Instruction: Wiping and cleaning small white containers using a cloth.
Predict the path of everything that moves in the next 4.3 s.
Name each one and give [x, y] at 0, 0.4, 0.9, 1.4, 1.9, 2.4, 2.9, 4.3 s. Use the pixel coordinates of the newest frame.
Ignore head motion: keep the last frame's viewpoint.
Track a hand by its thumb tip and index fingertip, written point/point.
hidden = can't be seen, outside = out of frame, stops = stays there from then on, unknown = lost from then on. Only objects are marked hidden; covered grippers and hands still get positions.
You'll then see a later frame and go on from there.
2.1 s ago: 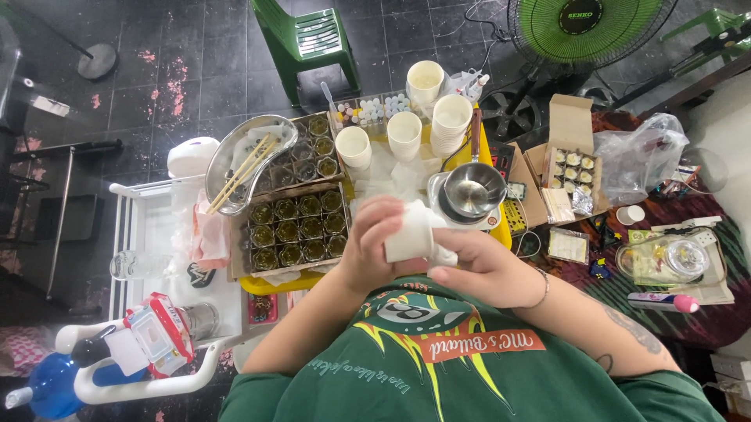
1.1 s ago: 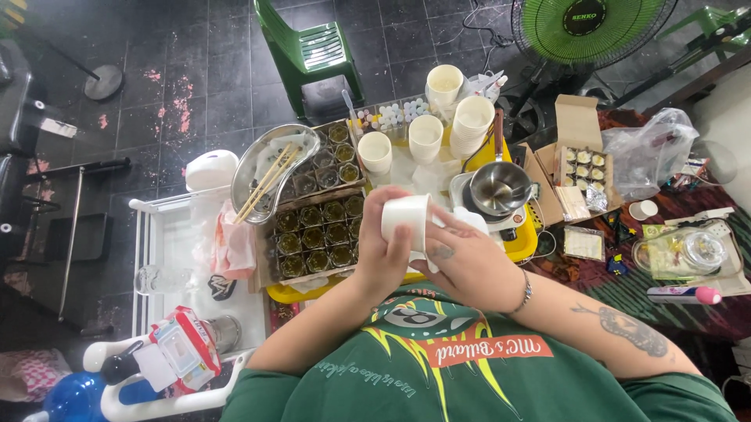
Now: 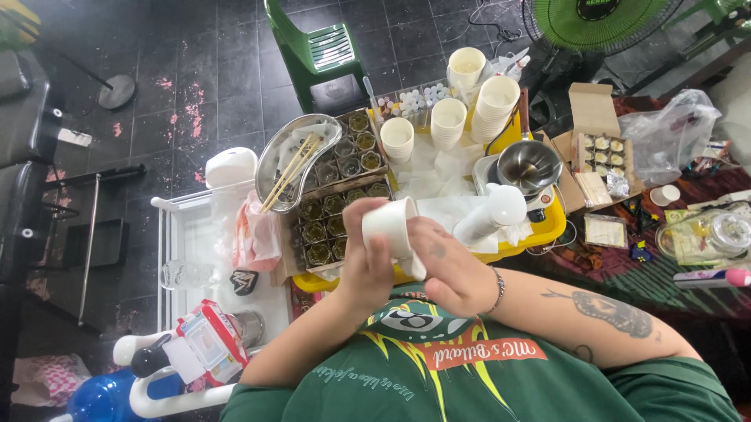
small white cup: [390, 229] [409, 223] [423, 245] [482, 205] [526, 210] [553, 188] [598, 166] [421, 99]
white wiping cloth: [414, 265] [421, 261] [418, 285] [472, 249] [581, 233] [577, 209] [575, 205] [608, 188]
left hand: [379, 237]/[377, 204] [398, 249]/[397, 199] [401, 207]/[437, 225] [433, 205]/[466, 188] [467, 185]/[512, 215] [484, 178]/[518, 184] [515, 166]/[533, 164] [425, 120]/[411, 114]
right hand: [414, 282]/[400, 245] [414, 277]/[415, 246] [434, 273]/[424, 268] [462, 259]/[473, 235] [570, 249]/[566, 220] [578, 199]/[568, 185] [585, 182]/[563, 179] [634, 196]/[613, 176]

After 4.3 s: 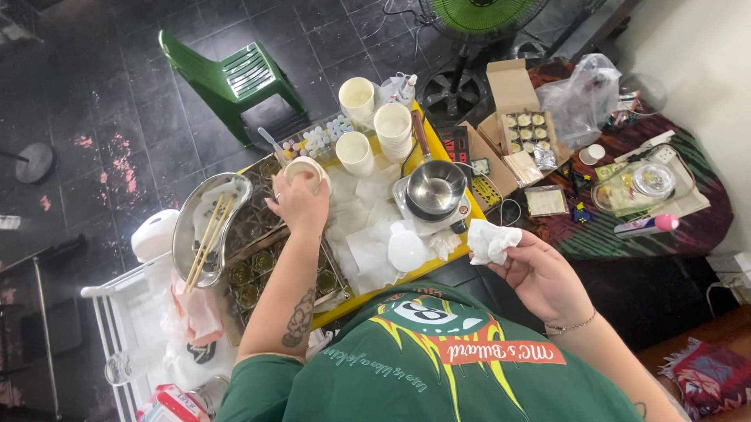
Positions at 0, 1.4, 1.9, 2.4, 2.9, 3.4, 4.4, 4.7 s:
small white cup: [353, 149] [350, 145] [403, 206] [415, 249] [406, 261] [402, 265] [391, 268] [417, 260]
white wiping cloth: [492, 241] [467, 241] [427, 227] [438, 252] [418, 263] [399, 248] [392, 272] [386, 241]
left hand: [325, 183]/[311, 178] [370, 162]/[358, 161] [400, 221]/[403, 220] [422, 288]/[425, 279] [414, 295]/[405, 284] [403, 300]/[396, 268] [406, 295]/[404, 261] [419, 306]/[417, 286]
right hand: [514, 248]/[495, 228] [485, 247]/[472, 236] [439, 231]/[431, 212] [435, 229]/[400, 218] [424, 283]/[407, 256] [402, 297]/[385, 243] [403, 297]/[383, 269] [429, 277]/[405, 233]

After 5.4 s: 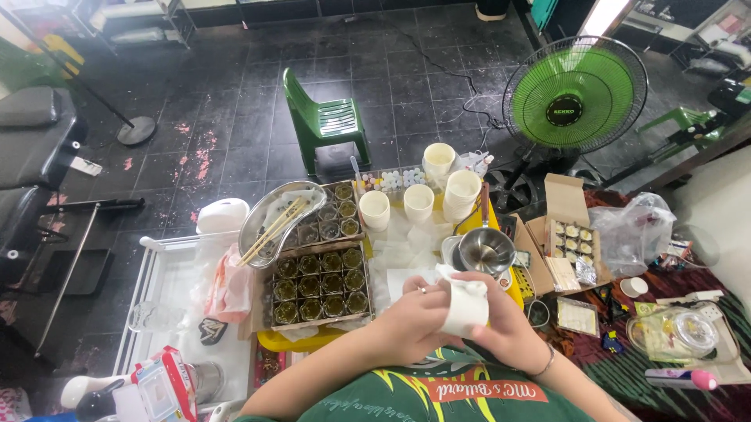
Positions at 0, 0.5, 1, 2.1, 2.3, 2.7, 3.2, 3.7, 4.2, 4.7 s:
small white cup: [465, 308] [458, 289] [438, 295] [430, 285] [435, 284] [414, 280] [413, 276] [403, 281] [393, 285] [405, 288]
white wiping cloth: [460, 280] [452, 286] [444, 293] [442, 274] [455, 313] [418, 316] [425, 314] [404, 318] [405, 324] [438, 314]
left hand: [458, 346]/[467, 328] [434, 311]/[443, 312] [443, 315]/[455, 296] [447, 310]/[422, 251] [439, 318]/[421, 253] [401, 270]/[417, 258] [417, 302]/[406, 260] [384, 258]/[406, 262] [366, 309]/[381, 253] [392, 306]/[413, 301]
right hand: [470, 329]/[457, 278] [470, 309]/[450, 277] [445, 321]/[435, 297] [451, 291]/[450, 283] [450, 314]/[454, 308] [439, 318]/[421, 297] [451, 316]/[416, 269] [422, 317]/[406, 300] [422, 320]/[405, 313] [415, 325]/[403, 309]

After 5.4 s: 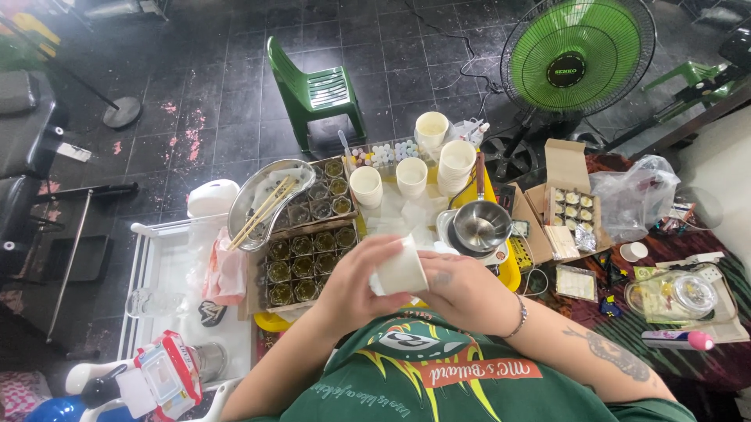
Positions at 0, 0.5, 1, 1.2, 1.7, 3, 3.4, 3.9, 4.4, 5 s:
small white cup: [400, 267] [406, 253] [422, 249] [418, 251] [434, 266] [384, 189] [362, 172] stops
small white cup: [411, 173] [411, 173] [411, 173] [411, 173] [411, 173] [411, 173] [411, 173] [409, 163] [413, 161] [403, 203]
white wiping cloth: [423, 287] [417, 289] [407, 282] [422, 287] [447, 246] [495, 251] [504, 274] [493, 311] [496, 320] [464, 274]
left hand: [409, 299]/[400, 245] [398, 270]/[397, 228] [431, 288]/[404, 223] [415, 269]/[415, 225] [431, 291]/[443, 287] [393, 204]/[364, 184] [376, 189]/[352, 169] [414, 188]/[416, 174] [410, 182]/[407, 180] [410, 220]/[400, 194]
right hand: [412, 293]/[396, 279] [433, 274]/[418, 266] [438, 285]/[427, 265] [439, 275]/[425, 268] [445, 295]/[423, 268] [518, 245]/[508, 239] [524, 263]/[511, 257] [503, 290]/[492, 293] [498, 301]/[489, 306] [442, 293]/[454, 247]

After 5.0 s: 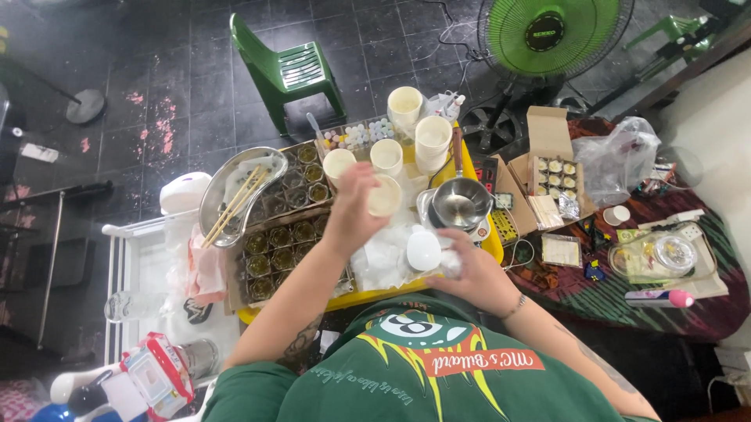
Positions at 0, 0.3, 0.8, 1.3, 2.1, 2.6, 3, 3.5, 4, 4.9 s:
small white cup: [381, 196] [396, 215] [408, 216] [401, 212] [397, 270] [396, 246] [400, 245] [388, 219] [418, 234] [400, 256]
white wiping cloth: [449, 263] hidden hidden hidden [417, 282] [441, 271] hidden hidden hidden hidden
left hand: [393, 210]/[380, 185] [402, 228]/[406, 194] [413, 231]/[409, 194] [408, 224]/[394, 184] [409, 290]/[420, 233] [433, 272]/[406, 235] [373, 214]/[393, 212] [400, 216]/[384, 186] [393, 204]/[415, 202] [388, 230]/[404, 226]
right hand: [428, 283]/[438, 236] [409, 280]/[418, 227] [409, 280]/[419, 247] [426, 291]/[436, 221] [424, 286]/[416, 279] [435, 255]/[408, 228] [413, 314]/[399, 265] [415, 285]/[388, 230] [420, 276]/[418, 267] [427, 278]/[404, 264]

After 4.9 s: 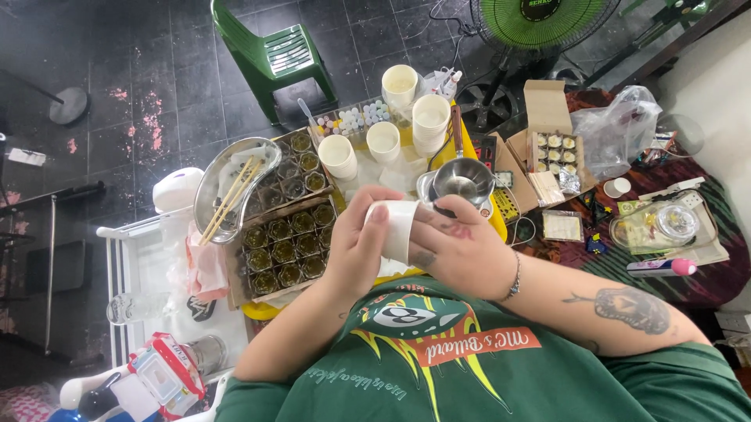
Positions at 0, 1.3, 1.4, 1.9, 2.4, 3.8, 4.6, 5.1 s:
small white cup: [394, 230] [416, 215] [420, 212] [411, 228] [405, 233] [456, 275] [446, 254] [442, 251]
white wiping cloth: hidden [449, 240] [457, 236] [449, 256] [468, 203] [482, 234] [433, 220] [440, 232]
left hand: [381, 208]/[398, 204] [415, 244]/[424, 233] [435, 283]/[398, 202] [416, 250]/[417, 240] [381, 251]/[390, 205] [447, 297]/[431, 284] [457, 293]/[446, 283] [446, 285]/[461, 267]
right hand: [424, 255]/[399, 242] [431, 251]/[418, 233] [434, 244]/[428, 233] [433, 277]/[411, 249] [479, 229]/[493, 222] [461, 237]/[463, 229] [444, 214]/[418, 222] [466, 257]/[435, 238]

